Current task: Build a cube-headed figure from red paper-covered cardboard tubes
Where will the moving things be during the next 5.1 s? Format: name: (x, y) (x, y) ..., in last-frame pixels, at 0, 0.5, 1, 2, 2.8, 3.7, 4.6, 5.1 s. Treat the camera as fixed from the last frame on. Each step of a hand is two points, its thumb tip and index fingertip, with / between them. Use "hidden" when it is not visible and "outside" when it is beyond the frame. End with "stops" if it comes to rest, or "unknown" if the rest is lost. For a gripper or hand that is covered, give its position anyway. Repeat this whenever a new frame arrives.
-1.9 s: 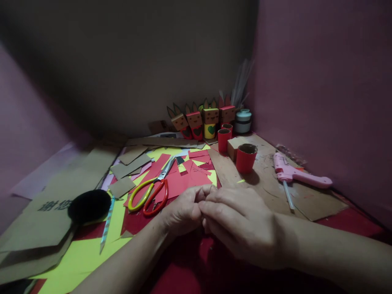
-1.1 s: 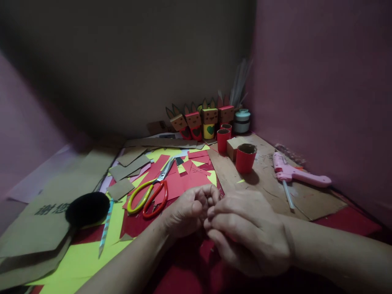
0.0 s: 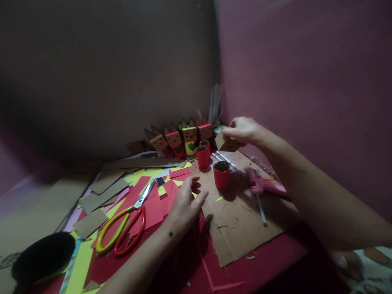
cardboard cube head with drawn face: (228, 141) (210, 151) (210, 153) (203, 160) (209, 165) (210, 165) stops
wide red paper-covered cardboard tube: (222, 176) (222, 176) (223, 173) (214, 182) (216, 185) (218, 186) (215, 187) (214, 185)
left hand: (206, 190)/(201, 180) (217, 166)/(204, 147) (219, 162)/(209, 151) (208, 171)/(199, 155) (220, 183)/(207, 164) (220, 186)/(203, 153) (226, 189)/(206, 154) (225, 190)/(202, 152)
right hand: (222, 135)/(228, 140) (216, 125)/(213, 126) (216, 186)/(216, 165) (209, 194)/(209, 178) (210, 192)/(206, 177) stops

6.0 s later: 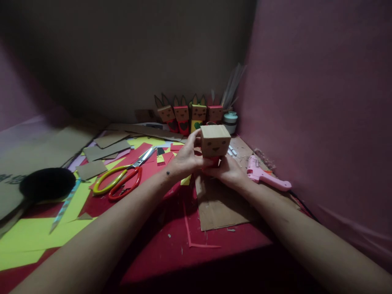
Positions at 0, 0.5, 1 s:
cardboard cube head with drawn face: (215, 140) (197, 123) (204, 147)
wide red paper-covered cardboard tube: (211, 163) (213, 159) (219, 164)
left hand: (216, 164)/(206, 130) (203, 136)/(193, 122) (210, 158)/(200, 141)

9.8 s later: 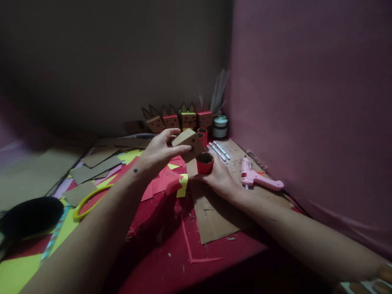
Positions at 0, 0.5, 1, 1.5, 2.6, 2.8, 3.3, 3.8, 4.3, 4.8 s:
cardboard cube head with drawn face: (187, 145) (210, 149) (211, 150) (209, 151) stops
wide red paper-covered cardboard tube: (205, 164) (204, 170) (204, 171) hidden (210, 176) stops
left hand: (194, 147)/(185, 133) (208, 156)/(206, 137) (210, 155)/(207, 138) (210, 167)/(193, 126) (211, 167)/(202, 145) (211, 166)/(203, 146) (205, 173)/(199, 145) (211, 169)/(192, 135) (210, 168)/(195, 139) (211, 168)/(197, 139)

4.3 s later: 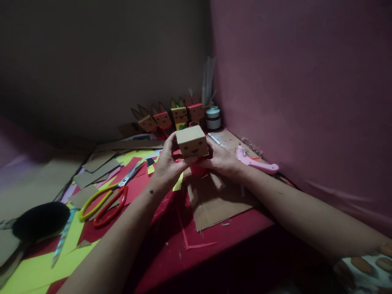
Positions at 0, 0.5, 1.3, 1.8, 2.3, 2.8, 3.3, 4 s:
cardboard cube head with drawn face: (192, 143) (193, 143) (192, 143) (192, 143) (192, 143) (190, 144) (191, 144) (174, 132)
left hand: (199, 159)/(183, 132) (200, 160)/(185, 132) (199, 160)/(184, 132) (199, 160)/(184, 133) (200, 161)/(183, 132) (201, 158)/(187, 134) (201, 158)/(186, 134) (187, 147)/(184, 134)
right hand: (195, 166)/(191, 141) (194, 167)/(189, 147) (194, 167)/(191, 148) (194, 167)/(190, 148) (209, 154)/(204, 149) (210, 154)/(206, 158) (210, 156)/(213, 162) (186, 163)/(189, 123)

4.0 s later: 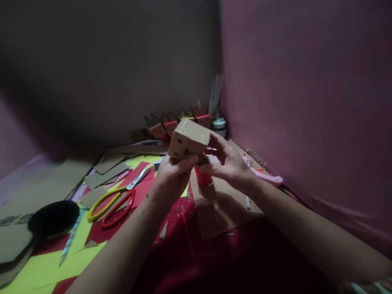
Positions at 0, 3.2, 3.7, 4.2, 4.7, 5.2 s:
cardboard cube head with drawn face: (189, 141) (167, 207) (167, 207) (168, 199) (164, 189) (189, 139)
scissors with red and yellow handles: (119, 199) (123, 250) (118, 220) (115, 201) (105, 205) (105, 205)
left hand: (200, 156)/(197, 144) (123, 281)/(134, 238) unknown
right hand: (198, 170)/(201, 134) (175, 217)/(167, 187) (176, 216)/(169, 186) (178, 205)/(171, 187) (172, 215)/(174, 177) (200, 180)/(197, 156)

